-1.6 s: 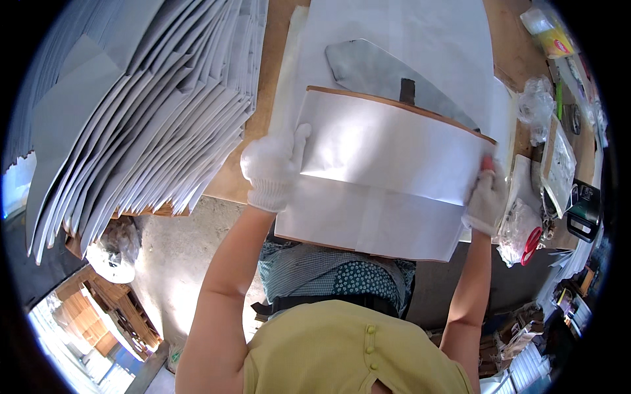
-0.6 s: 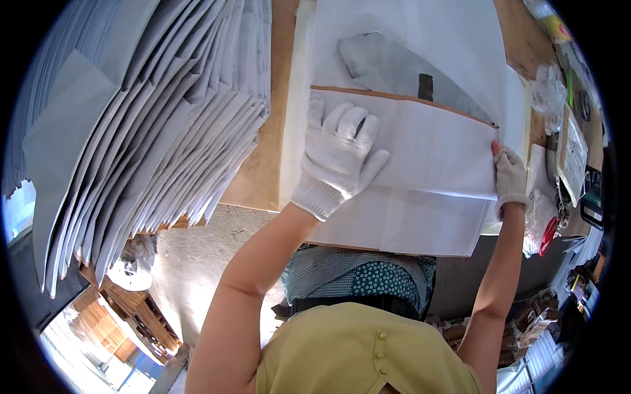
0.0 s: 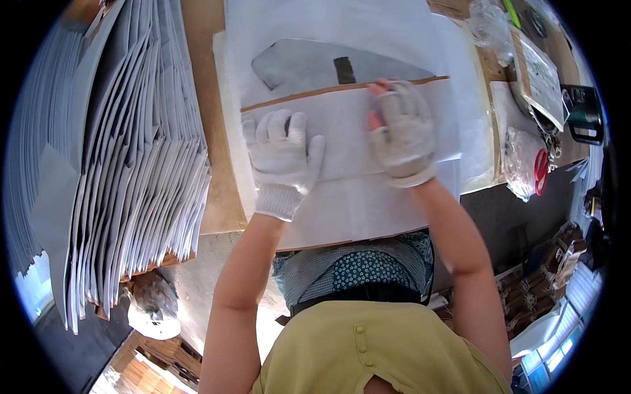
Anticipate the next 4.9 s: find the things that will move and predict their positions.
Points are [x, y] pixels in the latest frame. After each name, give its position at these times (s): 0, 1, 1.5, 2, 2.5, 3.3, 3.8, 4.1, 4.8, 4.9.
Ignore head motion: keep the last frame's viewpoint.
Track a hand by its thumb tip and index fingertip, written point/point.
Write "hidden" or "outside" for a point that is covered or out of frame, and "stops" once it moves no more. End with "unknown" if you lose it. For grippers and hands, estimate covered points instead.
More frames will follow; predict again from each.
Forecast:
flat metal template plate with tape patch: [337, 69] [337, 69] [337, 69] [337, 69] [337, 69] [337, 69] [354, 65] [409, 66] [355, 170] [353, 172]
white paper bag with brown lining: [343, 113] [390, 157] [372, 115] [370, 143] [353, 139] [350, 134] [352, 103] [344, 94] [339, 123] [339, 123]
left hand: [317, 140]/[303, 120] [358, 253]/[351, 247] [383, 169]/[381, 149] [387, 116]/[377, 117] [373, 118]/[361, 107] [317, 160]/[291, 124] [346, 149]/[323, 105] [317, 184]/[296, 149] [283, 204]/[278, 194] [282, 206]/[277, 196]
right hand: [370, 121]/[371, 89] [435, 156]/[431, 140] [462, 166]/[459, 154] [417, 185]/[425, 153] [398, 179]/[405, 138] [370, 250]/[348, 238] [410, 103]/[420, 81] [477, 105]/[483, 90] [444, 152]/[446, 139] [442, 152]/[446, 139]

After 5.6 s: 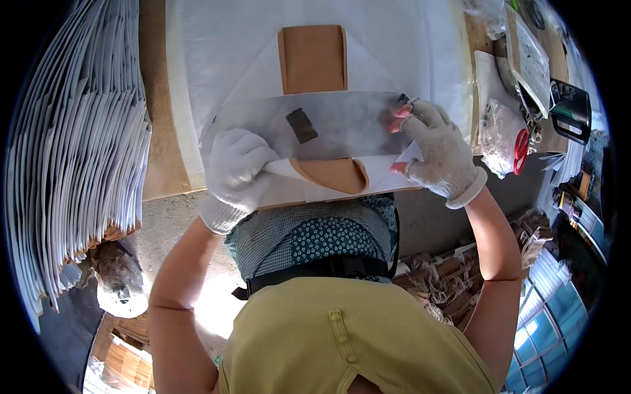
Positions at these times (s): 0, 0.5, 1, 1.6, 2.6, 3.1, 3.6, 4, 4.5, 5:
flat metal template plate with tape patch: [314, 124] [332, 95] [385, 125] [414, 117] outside outside stops
white paper bag with brown lining: [315, 74] [315, 71] [312, 69] [314, 61] [112, 29] [47, 100] hidden hidden hidden hidden
white paper bag with brown lining: hidden hidden hidden hidden [396, 72] [396, 72] [314, 36] [318, 42] [310, 47] [311, 49]
left hand: [268, 167]/[270, 162] [283, 104]/[262, 59] [290, 135]/[298, 117] [298, 111]/[296, 90] unknown
right hand: [401, 159]/[399, 125] [388, 126]/[390, 59] [388, 129]/[382, 97] [331, 104]/[324, 72] [467, 34]/[463, 21] [432, 107]/[441, 75] [435, 177]/[441, 158] [477, 76]/[472, 65] [427, 60]/[426, 59] [296, 79]/[292, 38]

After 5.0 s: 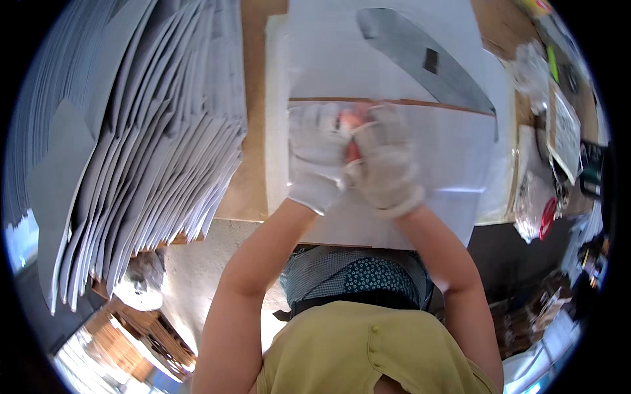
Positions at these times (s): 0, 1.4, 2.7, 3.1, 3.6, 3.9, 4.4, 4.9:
flat metal template plate with tape patch: [430, 63] [430, 63] [430, 63] [430, 63] [430, 63] [430, 63] [428, 58] [421, 169]
white paper bag with brown lining: [385, 113] [383, 131] [381, 143] [380, 139] [377, 143] [383, 140] [387, 108] [393, 107]
left hand: [361, 144]/[348, 120] [389, 224]/[379, 214] [424, 131]/[405, 122] [395, 142]/[393, 117] [342, 162]/[324, 122] [363, 168]/[348, 123] [367, 173]/[352, 128] [322, 191]/[316, 159]
right hand: [375, 144]/[379, 109] [489, 180]/[486, 170] [412, 227]/[416, 197] [424, 188]/[443, 150] [387, 207]/[378, 181] [382, 263]/[361, 242] [473, 110]/[483, 96] [503, 170]/[502, 153]

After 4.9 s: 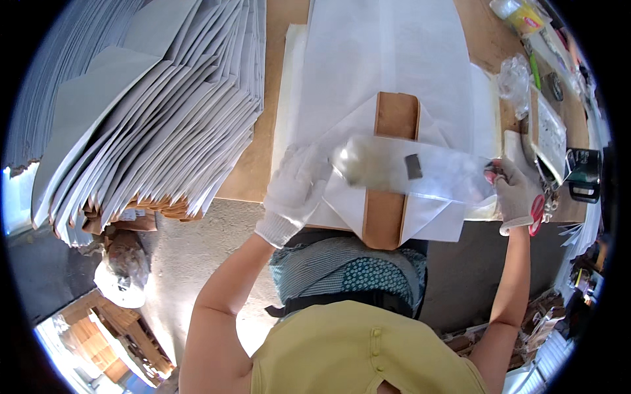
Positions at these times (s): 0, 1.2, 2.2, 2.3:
flat metal template plate with tape patch: [414, 168] [383, 172] [308, 158] [309, 157]
white paper bag with brown lining: [389, 113] [389, 137] [386, 129] [387, 129]
left hand: [322, 180]/[319, 148] [338, 199]/[345, 192] [364, 177]/[373, 168] [368, 183]/[376, 174]
right hand: [491, 172]/[490, 157] [439, 211]/[442, 184] [430, 187]/[429, 160] [429, 184]/[428, 159]

